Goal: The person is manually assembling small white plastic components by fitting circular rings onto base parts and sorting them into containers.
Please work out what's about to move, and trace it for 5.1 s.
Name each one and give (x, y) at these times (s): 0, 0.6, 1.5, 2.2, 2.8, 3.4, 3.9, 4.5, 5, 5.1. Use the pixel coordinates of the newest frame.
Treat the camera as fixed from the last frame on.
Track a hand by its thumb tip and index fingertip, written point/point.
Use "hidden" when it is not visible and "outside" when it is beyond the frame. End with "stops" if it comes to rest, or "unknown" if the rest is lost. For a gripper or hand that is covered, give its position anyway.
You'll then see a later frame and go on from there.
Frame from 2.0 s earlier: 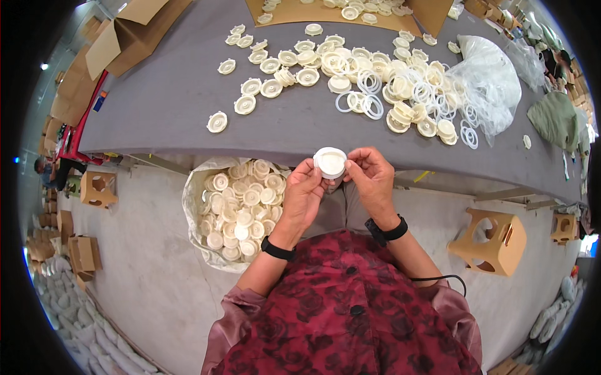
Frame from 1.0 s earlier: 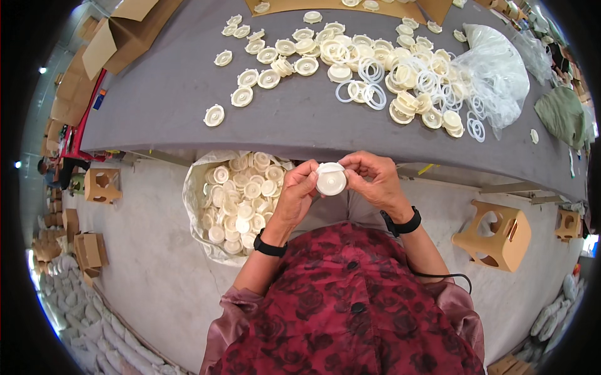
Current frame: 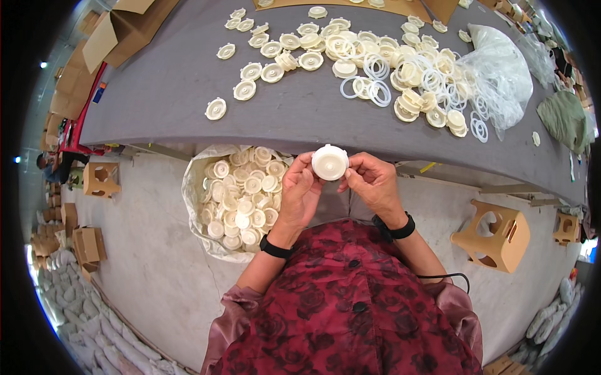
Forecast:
white plastic cap: (330, 162) (329, 178) (338, 173) (327, 183) (339, 175) (327, 189) (242, 214) hidden hidden hidden
translucent sealing ring: (330, 163) (329, 179) (338, 174) (328, 184) (340, 176) (327, 191) hidden hidden hidden hidden
white plastic cap: (345, 68) (345, 68) (345, 68) (345, 68) (345, 68) (345, 68) (345, 68) (318, 88) (321, 100) (321, 104)
translucent sealing ring: (350, 88) (350, 88) (350, 88) (350, 88) (350, 88) (350, 88) (350, 88) (349, 95) (348, 101) (346, 100)
left hand: (311, 170)/(318, 157) (311, 177)/(319, 166) (325, 177)/(328, 166) (321, 181)/(322, 180) (325, 178)/(325, 167) (322, 190)/(322, 186) (248, 205)/(245, 199) (318, 127)/(317, 115) (318, 107)/(310, 92) (319, 110)/(312, 97)
right hand: (346, 173)/(340, 166) (349, 176)/(344, 166) (355, 164)/(349, 153) (342, 181)/(340, 171) (353, 171)/(349, 163) (339, 186)/(339, 175) (329, 166)/(332, 148) (335, 107)/(327, 89) (354, 94)/(350, 84) (351, 94)/(349, 86)

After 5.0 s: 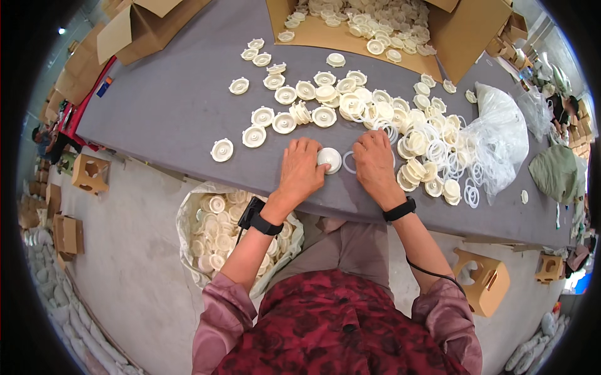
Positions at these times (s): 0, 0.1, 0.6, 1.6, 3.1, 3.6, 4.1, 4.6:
white plastic cap: (329, 160) (328, 165) (332, 186) (333, 212) (340, 237) (351, 225) (338, 238) (334, 241)
translucent sealing ring: (353, 162) (352, 163) (349, 168) (334, 213) (339, 237) (350, 225) (337, 239) (333, 239)
left hand: (323, 165)/(318, 149) (324, 168)/(319, 154) (327, 185)/(325, 175) (317, 211)/(324, 203) (323, 228)/(330, 222) (335, 226)/(336, 206) (323, 237)/(326, 223) (332, 238)/(333, 207)
right hand: (360, 156)/(357, 145) (358, 156)/(357, 149) (359, 176)/(357, 167) (351, 211)/(352, 200) (353, 228)/(347, 220) (360, 219)/(356, 211) (353, 234)/(352, 224) (347, 237)/(345, 227)

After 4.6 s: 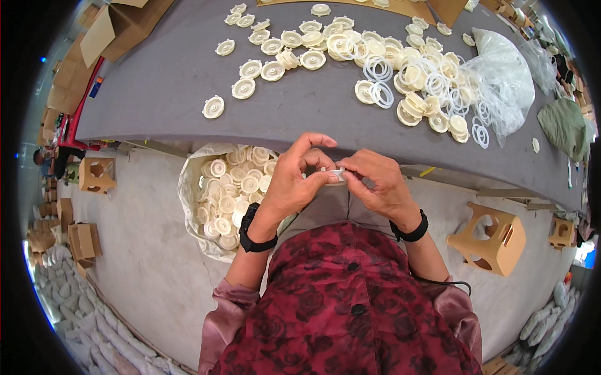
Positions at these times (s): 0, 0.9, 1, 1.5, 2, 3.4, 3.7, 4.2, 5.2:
left hand: (334, 178)/(331, 144) (325, 178)/(324, 179) (325, 177)/(324, 179) (332, 166)/(335, 166) (327, 178)/(329, 177) (420, 196)/(414, 154) (414, 194)/(409, 152) (406, 196)/(401, 155) (392, 214)/(390, 177)
right hand: (349, 175)/(346, 163) (350, 175)/(347, 164) (349, 175)/(344, 165) (352, 168)/(350, 165) (351, 175)/(347, 164) (339, 137)/(337, 115) stops

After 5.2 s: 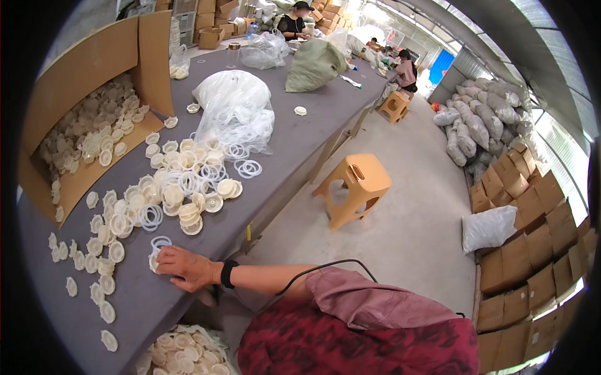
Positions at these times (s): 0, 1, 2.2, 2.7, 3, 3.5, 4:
bunch of white plastic caps: (190, 218) (190, 218) (190, 218) (190, 218) (181, 226) (166, 238) (156, 231)
left hand: (231, 306)/(203, 294) (227, 307)/(202, 296) (222, 328)/(199, 322) (212, 360)/(189, 361) (183, 267)/(161, 249) (165, 276)/(154, 267) (165, 270)/(145, 258)
right hand: (177, 283)/(162, 273) (177, 283)/(161, 274) (177, 281)/(161, 273) (191, 262)/(175, 242) (193, 239)/(184, 206) (187, 244)/(169, 218) (202, 202)/(195, 191)

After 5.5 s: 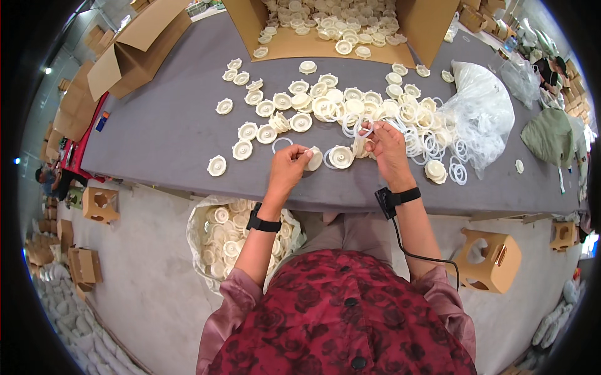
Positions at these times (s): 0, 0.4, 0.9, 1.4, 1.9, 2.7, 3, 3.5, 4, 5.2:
white plastic cap: (313, 158) (322, 159) (324, 166) (323, 173) (323, 175) (328, 177) (328, 184) (331, 196) stops
translucent sealing ring: (364, 128) (342, 151) (336, 171) (338, 179) (355, 161) (332, 181) (330, 187) (331, 199) stops
left hand: (310, 151)/(311, 155) (316, 157)/(321, 159) (321, 167)/(321, 167) (323, 173)/(322, 173) (315, 172)/(321, 176) (318, 180)/(323, 177) (316, 185)/(322, 182) (317, 191)/(328, 187) (313, 189)/(325, 185) (318, 199)/(320, 182)
right hand: (376, 124)/(368, 126) (359, 144)/(350, 147) (353, 157)/(343, 162) (352, 169)/(347, 168) (360, 164)/(359, 156) (347, 180)/(347, 176) (347, 182)/(346, 177) (348, 193)/(342, 180) (346, 195)/(338, 184) (347, 194)/(343, 181)

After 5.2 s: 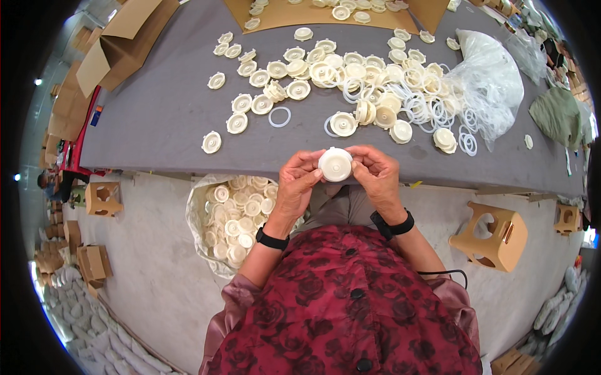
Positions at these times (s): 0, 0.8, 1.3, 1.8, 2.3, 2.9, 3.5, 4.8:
white plastic cap: (335, 164) (341, 155) (336, 167) (332, 175) (329, 191) hidden hidden hidden
translucent sealing ring: (335, 165) (341, 156) (336, 168) (332, 176) (329, 192) hidden hidden hidden
translucent sealing ring: (333, 127) (333, 127) (333, 127) (333, 127) (333, 127) (333, 127) (334, 128) (340, 156)
white plastic cap: (343, 124) (343, 124) (343, 124) (343, 124) (343, 124) (347, 125) (363, 132) (344, 153)
left hand: (320, 170)/(322, 152) (331, 173)/(327, 152) (324, 171)/(326, 149) (318, 177)/(327, 172) (326, 189)/(329, 188) (288, 187)/(286, 171) (330, 136)/(328, 134) (330, 149)/(330, 151)
right hand: (352, 164)/(347, 150) (357, 154)/(350, 146) (353, 167)/(348, 149) (350, 174)/(344, 163) (338, 183)/(335, 174) (353, 141)/(348, 131) (371, 141)/(370, 135) (355, 155)/(350, 150)

